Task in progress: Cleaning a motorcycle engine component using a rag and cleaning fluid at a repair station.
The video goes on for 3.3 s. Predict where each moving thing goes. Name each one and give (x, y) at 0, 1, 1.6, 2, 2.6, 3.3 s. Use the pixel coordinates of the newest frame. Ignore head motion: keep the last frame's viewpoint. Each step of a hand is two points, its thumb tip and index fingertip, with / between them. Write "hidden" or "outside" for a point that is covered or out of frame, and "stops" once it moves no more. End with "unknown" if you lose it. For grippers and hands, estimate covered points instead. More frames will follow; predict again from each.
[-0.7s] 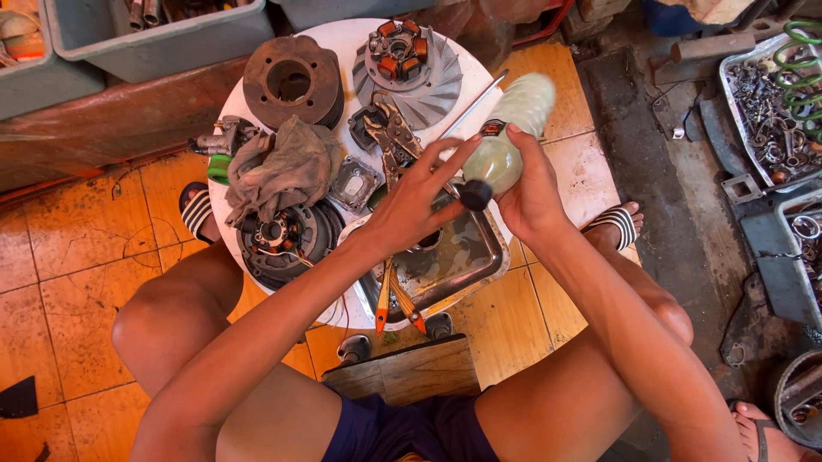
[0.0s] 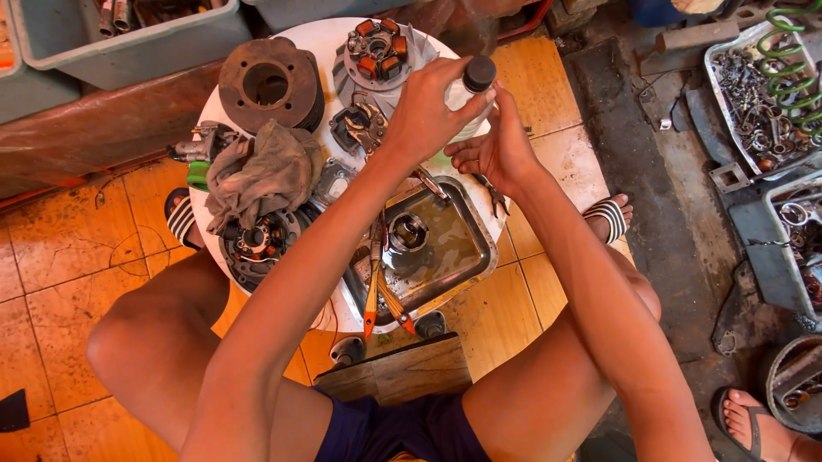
clear plastic bottle with black cap: (467, 105) (455, 120) stops
orange-handled paintbrush: (372, 293) (372, 293) (370, 289) (421, 234) (432, 231) (433, 223)
left hand: (493, 90)/(486, 66) (374, 299)/(352, 301) (382, 306)/(363, 311) (381, 272)/(361, 257) (402, 246)/(416, 215) (385, 235)/(413, 226)
right hand: (496, 84)/(464, 104) (390, 243)/(390, 244) (383, 295)/(370, 280) (405, 250)/(396, 239) (410, 218)/(404, 234) (415, 207)/(407, 223)

